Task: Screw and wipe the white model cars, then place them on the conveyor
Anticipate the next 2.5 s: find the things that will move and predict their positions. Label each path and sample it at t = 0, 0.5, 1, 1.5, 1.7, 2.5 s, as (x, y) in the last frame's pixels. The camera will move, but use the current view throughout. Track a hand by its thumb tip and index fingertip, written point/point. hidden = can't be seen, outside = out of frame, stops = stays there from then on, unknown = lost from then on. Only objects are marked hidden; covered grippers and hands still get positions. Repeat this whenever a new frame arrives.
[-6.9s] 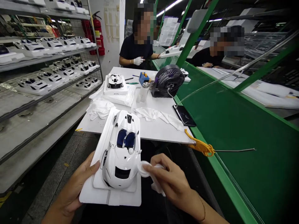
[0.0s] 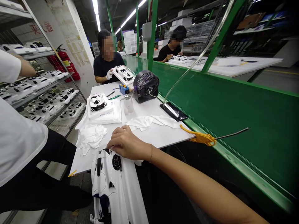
white model car on foam tray: hidden hidden hidden (126, 184) (126, 183) (140, 186)
white wiping cloth: (135, 160) (113, 167) (127, 189) (155, 212) outside (193, 206)
right hand: (113, 148)/(109, 152) (122, 161)/(115, 158) (133, 194)/(122, 187) (167, 219)/(152, 211) outside (193, 194)/(178, 187)

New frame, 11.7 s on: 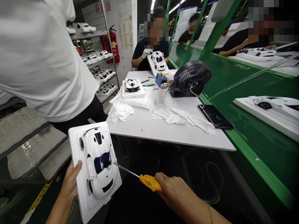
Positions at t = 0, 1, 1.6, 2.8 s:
white model car on foam tray: (98, 165) (97, 164) (101, 163) (95, 155)
yellow air blow gun with metal nozzle: (149, 182) (135, 182) (140, 183) (169, 182)
left hand: (83, 159)/(82, 152) (82, 161)/(81, 152) (84, 159)/(85, 151) (77, 153)/(83, 148)
right hand: (159, 186)/(157, 186) (146, 184)/(146, 183) (153, 185)/(151, 185) (175, 187)/(174, 189)

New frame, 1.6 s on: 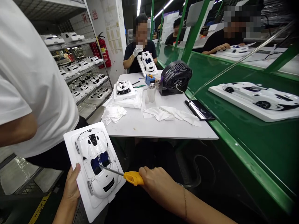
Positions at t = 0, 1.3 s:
white model car on foam tray: (96, 165) (90, 158)
yellow air blow gun with metal nozzle: (133, 178) (159, 174)
left hand: (79, 163)/(80, 155) (71, 157)/(78, 152)
right hand: (145, 179)/(143, 179) (164, 177)/(163, 179)

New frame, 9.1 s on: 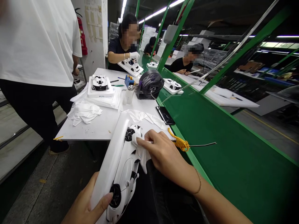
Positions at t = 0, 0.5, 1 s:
white model car on foam tray: (121, 171) (114, 164) (115, 166)
white wiping cloth: (141, 149) (106, 193) (143, 203)
left hand: (111, 185)/(110, 171) (99, 170)/(104, 161) (99, 175)/(100, 165)
right hand: (148, 146)/(136, 143) (109, 204)/(101, 200) (147, 186)/(134, 179)

